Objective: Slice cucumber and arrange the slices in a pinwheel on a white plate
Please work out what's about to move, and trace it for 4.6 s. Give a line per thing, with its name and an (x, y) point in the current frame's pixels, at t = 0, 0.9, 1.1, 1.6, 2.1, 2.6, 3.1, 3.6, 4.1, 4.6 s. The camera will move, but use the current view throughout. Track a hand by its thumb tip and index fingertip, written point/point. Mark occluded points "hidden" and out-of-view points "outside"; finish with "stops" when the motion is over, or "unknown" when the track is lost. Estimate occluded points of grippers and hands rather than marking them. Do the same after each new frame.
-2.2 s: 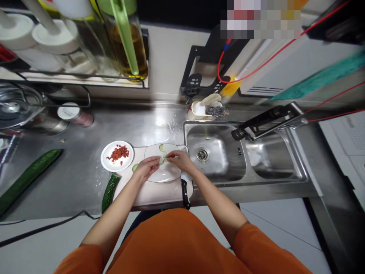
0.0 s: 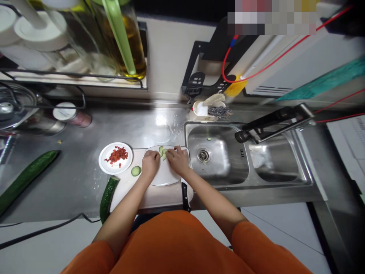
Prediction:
thin cucumber slice: (136, 170) (137, 169) (137, 169) (139, 171) (159, 169) (169, 168) (172, 165) stops
left hand: (157, 155)/(160, 156) (133, 173)/(133, 169) (133, 173)/(133, 170) (138, 172)/(135, 172) (158, 165)/(160, 169) (168, 170)/(167, 165) (169, 166)/(169, 167) (169, 167)/(170, 167) (170, 170)/(173, 169) (171, 169)/(174, 168)
right hand: (169, 156)/(165, 154) (169, 176)/(166, 173) (169, 176)/(166, 173) (159, 173)/(155, 171) (162, 170)/(162, 171) (173, 168)/(173, 168) (177, 162)/(177, 161) (179, 162)/(179, 161) (176, 173)/(176, 164) (177, 172)/(177, 163)

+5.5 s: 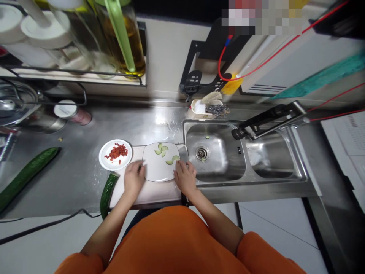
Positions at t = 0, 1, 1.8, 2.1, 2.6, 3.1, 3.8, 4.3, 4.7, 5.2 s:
thin cucumber slice: hidden (139, 167) (169, 173) (173, 166) (174, 162) stops
left hand: (144, 167)/(145, 162) (140, 170)/(138, 170) (169, 169)/(167, 167) (170, 161)/(169, 159) (170, 156)/(172, 155) (170, 155)/(172, 154) (170, 155)/(171, 156) (144, 160)/(145, 158) (133, 170)/(132, 166) (132, 170)/(131, 166)
right hand: (176, 170)/(176, 162) (162, 174)/(160, 168) (173, 173)/(171, 173) (177, 165)/(175, 167) (178, 162)/(176, 165) (178, 161)/(177, 163) (175, 163)/(175, 164) (178, 168)/(177, 169) (172, 174)/(172, 176) (171, 176)/(170, 177)

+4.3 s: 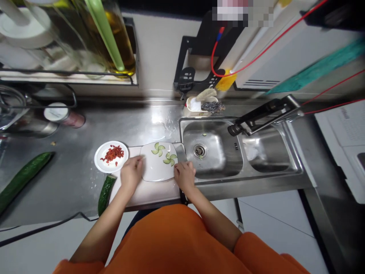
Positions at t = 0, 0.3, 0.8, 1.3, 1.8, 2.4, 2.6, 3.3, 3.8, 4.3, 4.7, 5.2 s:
thin cucumber slice: (132, 168) (132, 168) (132, 168) (134, 169) (154, 172) (158, 169) (158, 172) (157, 173) (156, 171) (156, 172) (156, 173) (157, 176)
left hand: (141, 160)/(142, 158) (131, 171)/(129, 167) (129, 171)/(128, 168) (133, 170)/(131, 169) (152, 163)/(152, 169) (156, 167)/(155, 164) (155, 167)/(156, 165) (156, 167)/(158, 168) (155, 172)/(157, 173) (155, 172)/(158, 174) (155, 171)/(158, 173) (130, 172)/(129, 170)
right hand: (175, 167)/(175, 168) (170, 173)/(170, 175) (169, 176)/(168, 176) (164, 175)/(162, 175) (159, 170)/(157, 172) (165, 173)/(164, 171) (163, 173)/(163, 173) (162, 178)/(158, 173) (163, 179)/(159, 174) (163, 182)/(159, 178) stops

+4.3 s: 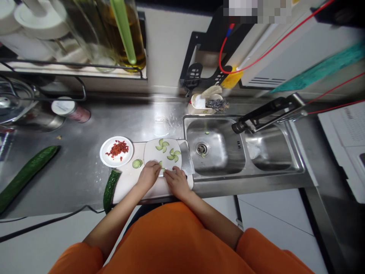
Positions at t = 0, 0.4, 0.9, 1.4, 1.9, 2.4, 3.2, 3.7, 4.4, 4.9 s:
thin cucumber slice: (137, 164) (137, 164) (137, 164) (138, 163) (161, 167) (161, 166) (162, 169) (162, 169) (162, 169) (159, 170)
left hand: (160, 168)/(162, 170) (160, 167)/(162, 168) (135, 167)/(133, 165) (136, 167)/(134, 168) (159, 165)/(157, 166) (159, 167)/(156, 163) (157, 171)/(158, 171) (157, 171)/(160, 172) (151, 169)/(153, 168) (135, 166)/(133, 164)
right hand: (167, 178)/(163, 173) (167, 178)/(163, 174) (169, 177)/(164, 173) (167, 174)/(163, 173) (164, 165)/(162, 166) (167, 163)/(165, 164) (165, 163)/(165, 166) (165, 163)/(165, 165) (167, 164)/(167, 167) (168, 171)/(168, 173)

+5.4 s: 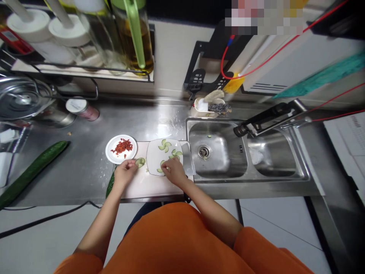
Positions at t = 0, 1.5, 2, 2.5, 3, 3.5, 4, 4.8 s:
thin cucumber slice: hidden hidden hidden hidden hidden (141, 160) (141, 161) (153, 164)
right hand: (163, 167)/(161, 169) (159, 152)/(158, 154) (159, 155)/(158, 155) (159, 161)/(157, 156) (160, 161)/(156, 156) (160, 161)/(158, 157) (162, 165)/(161, 163) (157, 163)/(154, 164)

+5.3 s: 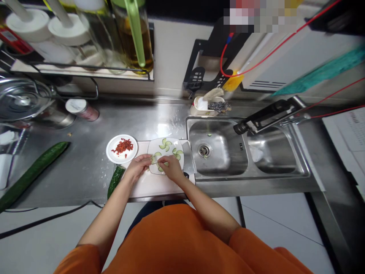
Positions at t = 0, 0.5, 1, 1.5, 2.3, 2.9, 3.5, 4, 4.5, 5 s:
small red chili piece: (126, 155) (126, 155) (126, 155) (126, 155) (126, 155) (126, 155) (124, 156) (154, 157) stops
left hand: (153, 159)/(151, 157) (151, 152)/(152, 151) (151, 151)/(153, 151) (152, 151)/(153, 151) (151, 151)/(153, 151) (127, 162)/(127, 161) (125, 155)/(124, 156) (153, 159)/(154, 159) stops
right hand: (160, 162)/(158, 162) (160, 157)/(160, 156) (160, 157)/(158, 157) (159, 158)/(157, 159) (159, 160)/(158, 160) (173, 168)/(172, 169) (173, 170)/(172, 171) (171, 168)/(170, 170) (169, 168)/(168, 168) (160, 162)/(156, 156)

